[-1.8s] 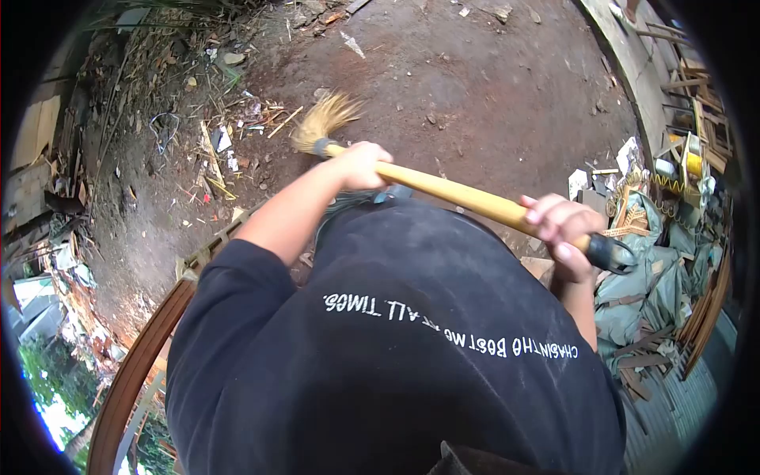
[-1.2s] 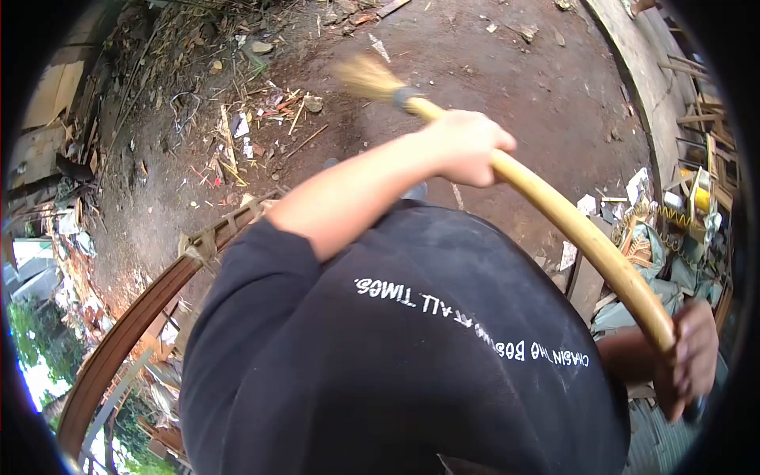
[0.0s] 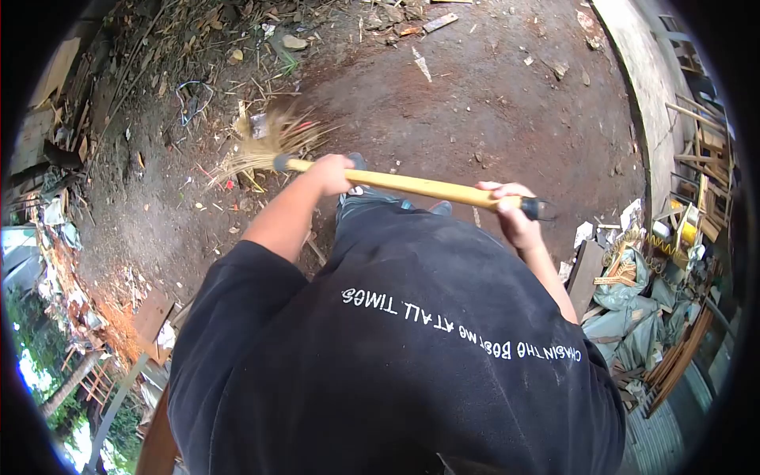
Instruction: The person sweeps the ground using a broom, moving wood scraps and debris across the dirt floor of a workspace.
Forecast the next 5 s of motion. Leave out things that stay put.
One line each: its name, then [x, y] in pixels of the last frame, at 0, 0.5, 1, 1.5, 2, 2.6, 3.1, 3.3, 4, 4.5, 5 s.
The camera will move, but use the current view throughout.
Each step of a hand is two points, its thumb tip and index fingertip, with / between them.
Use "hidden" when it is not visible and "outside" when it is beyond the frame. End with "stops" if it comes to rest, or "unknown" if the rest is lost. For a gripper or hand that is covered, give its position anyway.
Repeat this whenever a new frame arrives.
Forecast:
straw broom with wooden handle: [386, 180] [408, 141] [283, 161] [297, 127] [228, 128] [242, 128] [374, 84] [415, 106] [611, 162] [537, 150] [662, 184]
left hand: [354, 186]/[351, 179] [401, 158]/[405, 144] [267, 180]/[269, 176] [295, 144]/[293, 136] [238, 151]/[239, 144] [233, 151]/[238, 143] [384, 99]/[387, 93] [396, 127]/[395, 118] [570, 153]/[571, 149] [479, 150]/[473, 142] [633, 178]/[636, 173]

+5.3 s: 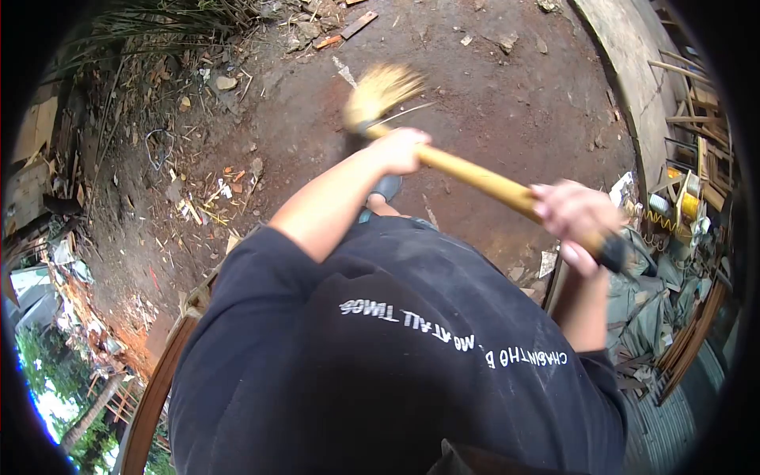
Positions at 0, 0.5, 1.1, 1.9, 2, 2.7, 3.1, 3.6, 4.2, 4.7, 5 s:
straw broom with wooden handle: [457, 167] [364, 175] [196, 237] [82, 235] [77, 226] [58, 229] [98, 216] [57, 251] [69, 242] [93, 230] [68, 252]
left hand: [420, 163]/[420, 156] [349, 180]/[351, 169] [204, 234]/[202, 228] [114, 219]/[121, 212] [115, 209]/[125, 204] [90, 210]/[96, 212] [149, 192]/[158, 194] [84, 220]/[91, 226] [96, 219]/[102, 219] [130, 202]/[135, 204] [87, 226]/[94, 227]
right hand: [563, 254]/[561, 244] [682, 335]/[674, 305] [226, 258]/[224, 243] unknown

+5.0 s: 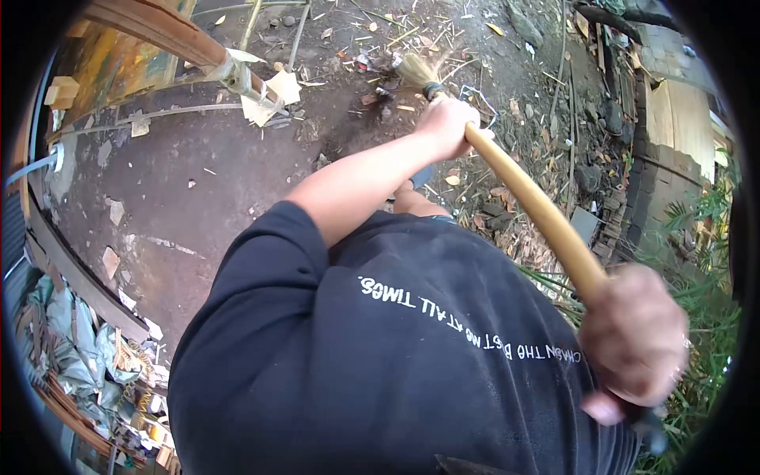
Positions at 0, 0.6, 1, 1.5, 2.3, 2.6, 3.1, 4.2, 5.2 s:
straw broom with wooden handle: [501, 162] [508, 85] [591, 83] [618, 54] [625, 80] [587, 81] [578, 72] outside outside
left hand: [485, 136]/[467, 134] [461, 81]/[452, 80] [532, 95]/[527, 93] [586, 46]/[580, 46] [602, 77]/[595, 76] [544, 79]/[536, 80] [532, 75]/[522, 73] [505, 12]/[495, 12] outside
right hand: [595, 409]/[620, 377] [609, 133]/[616, 133] [686, 104]/[683, 105] [701, 144]/[700, 140] [720, 165]/[715, 157] [665, 115]/[667, 114] [657, 98]/[659, 95] unknown

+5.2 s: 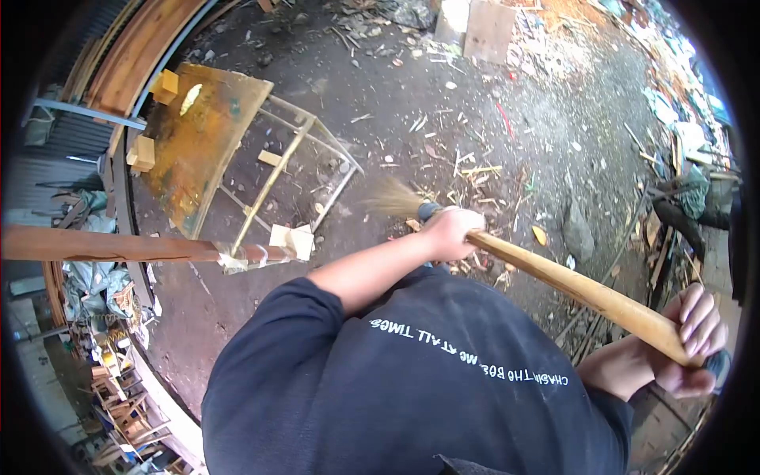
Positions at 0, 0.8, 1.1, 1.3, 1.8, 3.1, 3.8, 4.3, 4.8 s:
straw broom with wooden handle: [517, 256] outside outside outside outside outside [256, 21] [231, 31] [220, 14]
left hand: [474, 242]/[474, 232] [410, 9]/[408, 7] outside [329, 0]/[324, 8] outside outside [272, 43]/[272, 51] [244, 55]/[241, 58] [228, 33]/[225, 35]

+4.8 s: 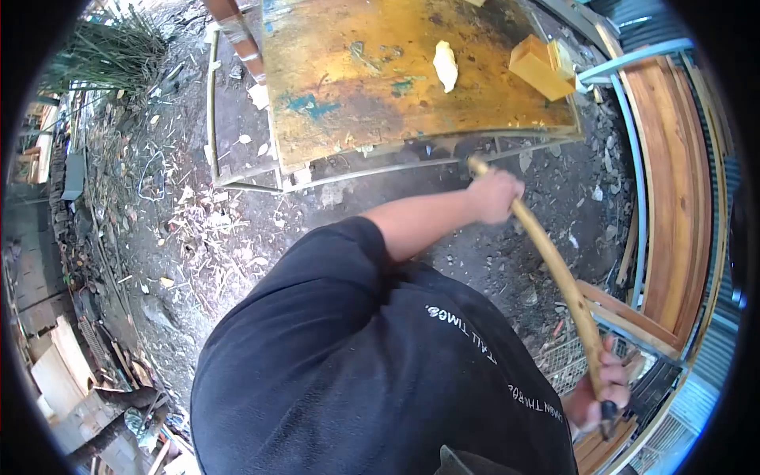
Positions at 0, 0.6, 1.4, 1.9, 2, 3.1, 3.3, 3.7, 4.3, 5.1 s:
straw broom with wooden handle: [532, 226] [540, 253] [587, 341] [290, 382] [273, 410] [74, 285] [107, 222] [110, 262] [143, 264] [137, 235]
left hand: [502, 204]/[505, 198] [492, 222]/[495, 217] [542, 306]/[548, 299] [295, 326]/[293, 314] [285, 351]/[281, 338] [132, 227]/[126, 225] [159, 172]/[154, 175] [138, 267]/[139, 267] [172, 269]/[174, 268] [165, 236]/[164, 234]
right hand: [584, 396]/[596, 379] [602, 361]/[605, 345] [637, 429]/[647, 420] outside outside unknown

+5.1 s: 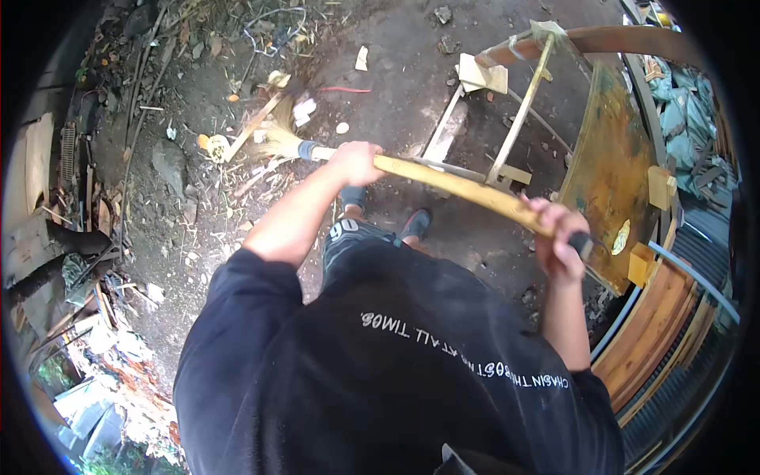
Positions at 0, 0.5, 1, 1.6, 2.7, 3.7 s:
straw broom with wooden handle: [416, 172] [481, 237] [527, 324] [404, 379] [437, 410] [407, 416]
left hand: [386, 167]/[379, 160] [430, 203]/[429, 197] [489, 258]/[485, 247] [386, 344]/[384, 340] [424, 369]/[425, 365] [379, 390]/[372, 385]
right hand: [558, 255]/[561, 244] [555, 335]/[567, 331] [618, 446]/[621, 430] [539, 465]/[539, 447] outside/[474, 469] [461, 444]/[466, 444]

